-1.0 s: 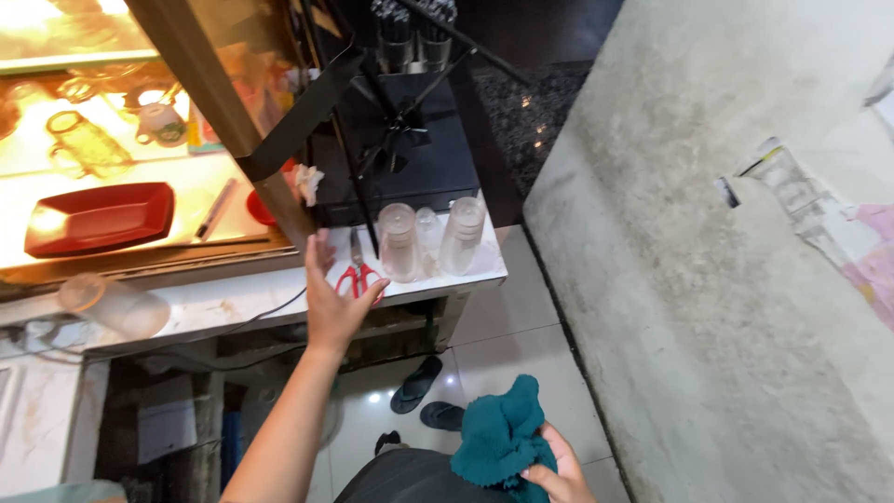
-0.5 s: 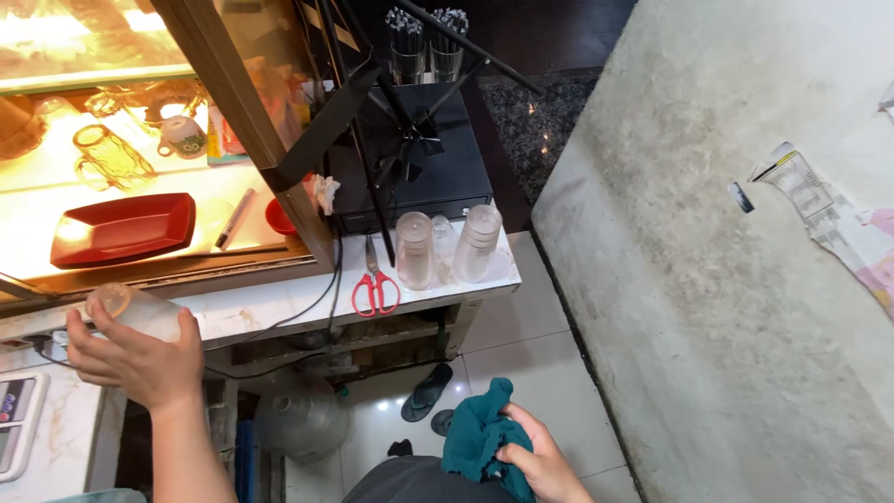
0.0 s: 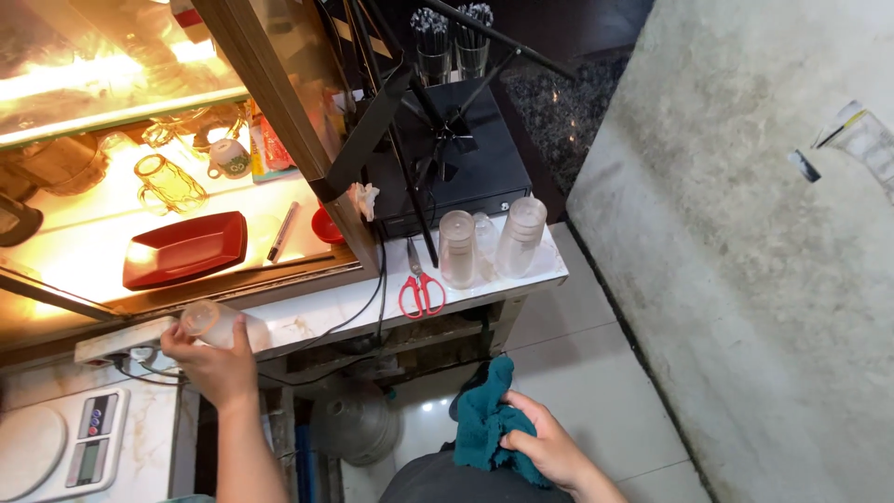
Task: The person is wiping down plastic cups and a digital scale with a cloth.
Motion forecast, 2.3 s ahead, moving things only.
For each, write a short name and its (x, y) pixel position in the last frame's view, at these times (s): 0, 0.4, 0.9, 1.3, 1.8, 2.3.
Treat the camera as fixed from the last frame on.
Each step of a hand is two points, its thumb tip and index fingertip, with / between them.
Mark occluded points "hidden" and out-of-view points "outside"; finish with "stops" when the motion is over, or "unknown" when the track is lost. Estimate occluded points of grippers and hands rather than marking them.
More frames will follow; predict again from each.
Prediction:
clear plastic cup: (223, 327) (374, 383) outside outside outside outside
teal cloth: (487, 423) (511, 406) outside outside outside outside
left hand: (242, 318)/(174, 325) (344, 383)/(361, 347) outside/(617, 434) outside outside outside
right hand: (508, 439)/(491, 396) (521, 430)/(504, 403) outside outside outside outside

